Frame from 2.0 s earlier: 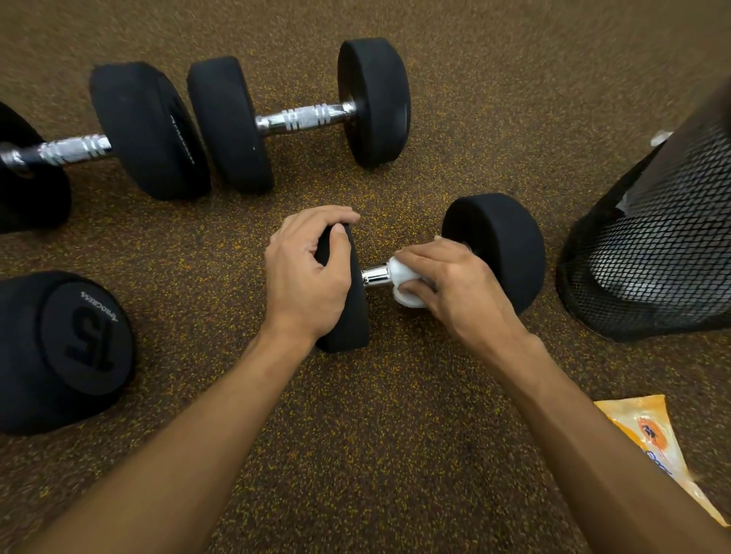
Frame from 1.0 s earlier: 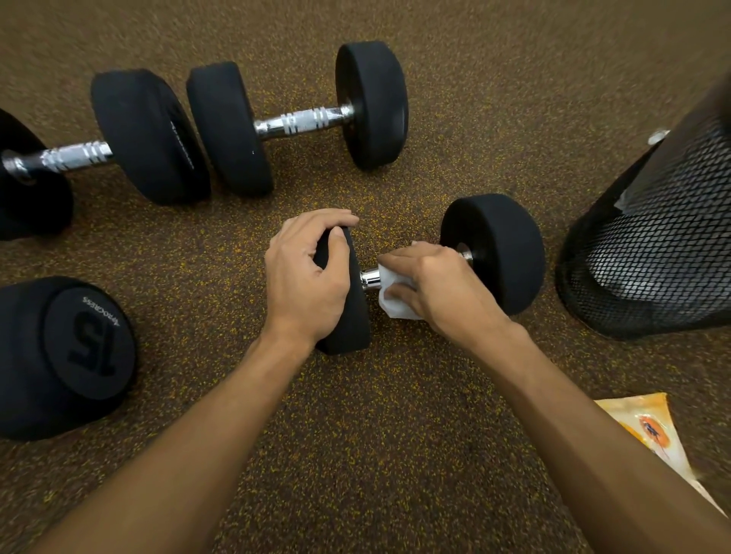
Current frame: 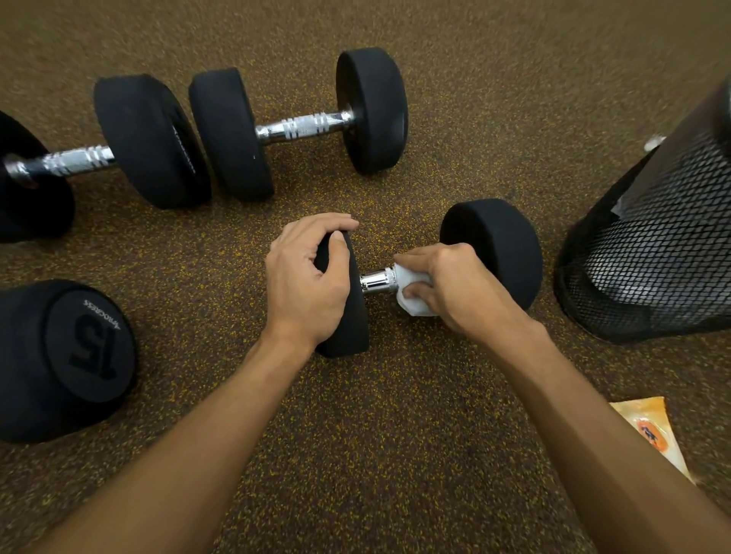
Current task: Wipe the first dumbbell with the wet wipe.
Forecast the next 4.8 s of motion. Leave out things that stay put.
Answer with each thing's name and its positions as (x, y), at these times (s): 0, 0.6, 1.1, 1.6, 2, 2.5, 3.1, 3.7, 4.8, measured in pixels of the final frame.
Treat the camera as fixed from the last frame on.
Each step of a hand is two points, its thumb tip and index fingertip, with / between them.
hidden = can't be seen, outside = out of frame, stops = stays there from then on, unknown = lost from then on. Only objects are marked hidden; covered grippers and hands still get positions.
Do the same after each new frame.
white wet wipe: (411, 289) (392, 293) (404, 286) (390, 290) (375, 290) (403, 284) (393, 287) (416, 283) (443, 275)
left hand: (331, 232)/(352, 224) (333, 232)/(352, 224) (332, 231)/(352, 224) (333, 230)/(352, 223) (333, 231)/(353, 224) (333, 231)/(353, 223) (333, 231)/(354, 223) (333, 231)/(353, 223) (423, 264)/(422, 256)
right hand: (411, 283)/(400, 257) (391, 279)/(384, 266) (412, 269)/(405, 257) (393, 273)/(388, 262) (386, 282)/(379, 264) (413, 270)/(407, 256) (405, 270)/(397, 260) (446, 268)/(431, 246) (504, 214)/(482, 201)

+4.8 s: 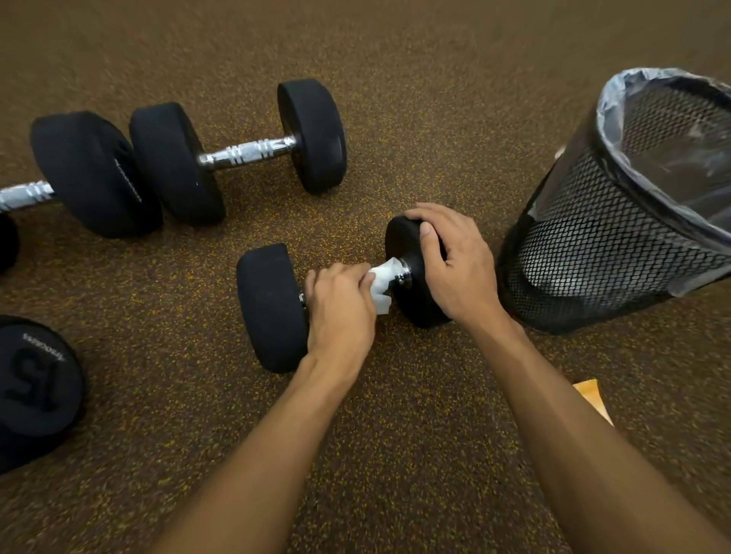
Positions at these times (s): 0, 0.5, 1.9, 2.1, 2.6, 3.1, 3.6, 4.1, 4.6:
left hand: (364, 273)/(364, 266) (359, 272)/(364, 269) (365, 283)/(367, 270) (363, 284)/(365, 270) (368, 281)/(367, 267) (369, 287)/(366, 267) (360, 299)/(363, 269) (367, 299)/(369, 269) (357, 305)/(363, 266)

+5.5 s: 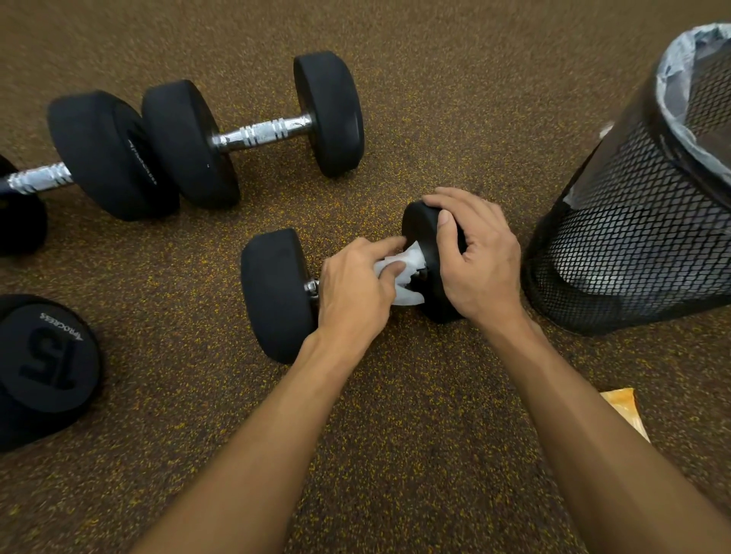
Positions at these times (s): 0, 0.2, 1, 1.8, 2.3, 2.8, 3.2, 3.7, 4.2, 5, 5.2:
left hand: (398, 262)/(399, 240) (407, 263)/(409, 257) (409, 254)/(403, 245) (411, 251)/(408, 244) (407, 260)/(410, 251) (399, 248)/(403, 259) (406, 242)/(408, 244) (406, 243)/(403, 246) (399, 244)/(400, 247) (411, 274)/(403, 253) (407, 278)/(403, 256)

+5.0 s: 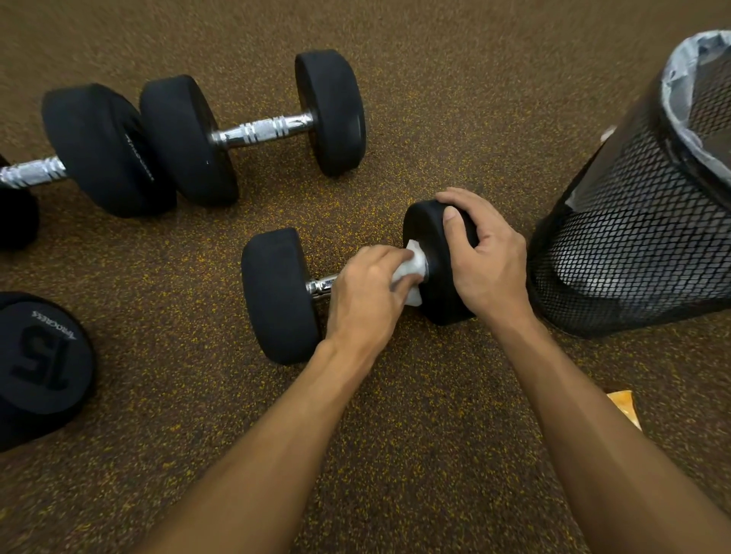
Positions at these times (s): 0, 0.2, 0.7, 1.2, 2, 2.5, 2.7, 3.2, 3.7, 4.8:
white wet wipe: (411, 268) (410, 265) (412, 265) (411, 266) (410, 277) (417, 278) (406, 280) (419, 278) (418, 272) (424, 278)
left hand: (412, 276)/(404, 255) (409, 280)/(405, 257) (408, 282)/(404, 260) (408, 285)/(404, 259) (403, 270)/(406, 249) (404, 251)/(403, 260) (398, 265)/(403, 251) (417, 256)/(404, 263) (418, 265)/(416, 257) (417, 248)/(410, 265)

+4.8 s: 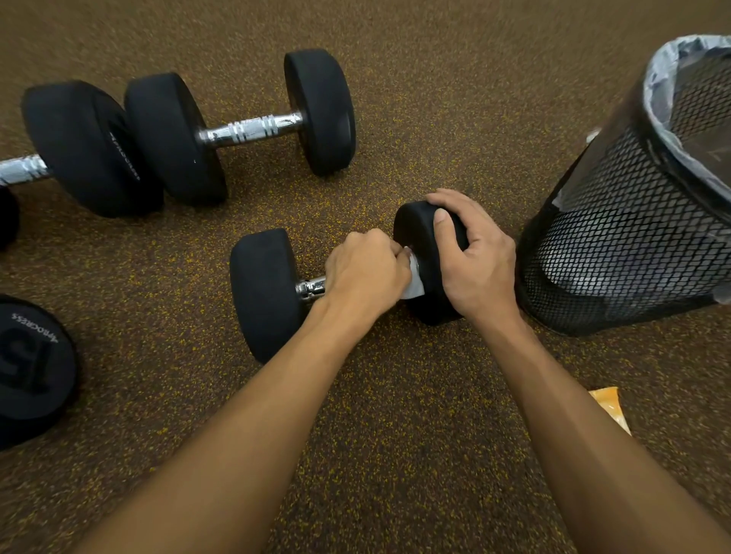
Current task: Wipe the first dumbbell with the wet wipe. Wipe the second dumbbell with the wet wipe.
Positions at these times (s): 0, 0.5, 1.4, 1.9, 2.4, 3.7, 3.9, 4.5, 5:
white wet wipe: (413, 278) (404, 272) (393, 285) (400, 275) (374, 235) (250, 94) (252, 105) (235, 126) (219, 142)
left hand: (407, 248)/(400, 264) (410, 272)/(408, 251) (393, 269)/(390, 246) (406, 247)/(404, 248) (372, 201)/(377, 208) (191, 58)/(209, 67) (163, 55)/(171, 50) (159, 76)/(170, 69) (158, 80)/(168, 70)
right hand: (446, 213)/(434, 198) (445, 210)/(433, 196) (446, 211)/(433, 197) (445, 211)/(432, 197) (439, 212)/(425, 195) (262, 81)/(257, 65) (258, 90)/(253, 77) (234, 110)/(230, 93) (217, 128)/(213, 125)

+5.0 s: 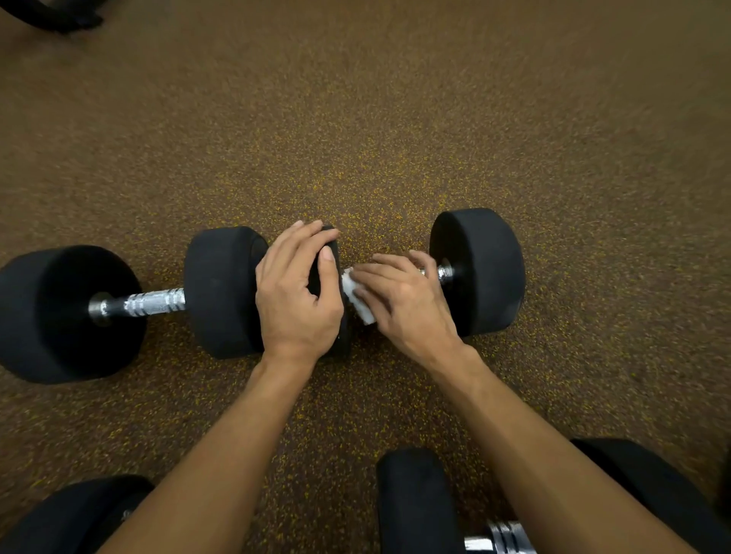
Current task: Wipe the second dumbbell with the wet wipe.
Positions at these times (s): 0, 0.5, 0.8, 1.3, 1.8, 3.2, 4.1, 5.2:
right hand: (361, 285)/(354, 274) (363, 277)/(358, 272) (366, 279)/(361, 273) (357, 286)/(352, 277) (364, 282)/(361, 274) (365, 279)/(362, 267) (364, 268)/(361, 272) (367, 265)/(367, 279)

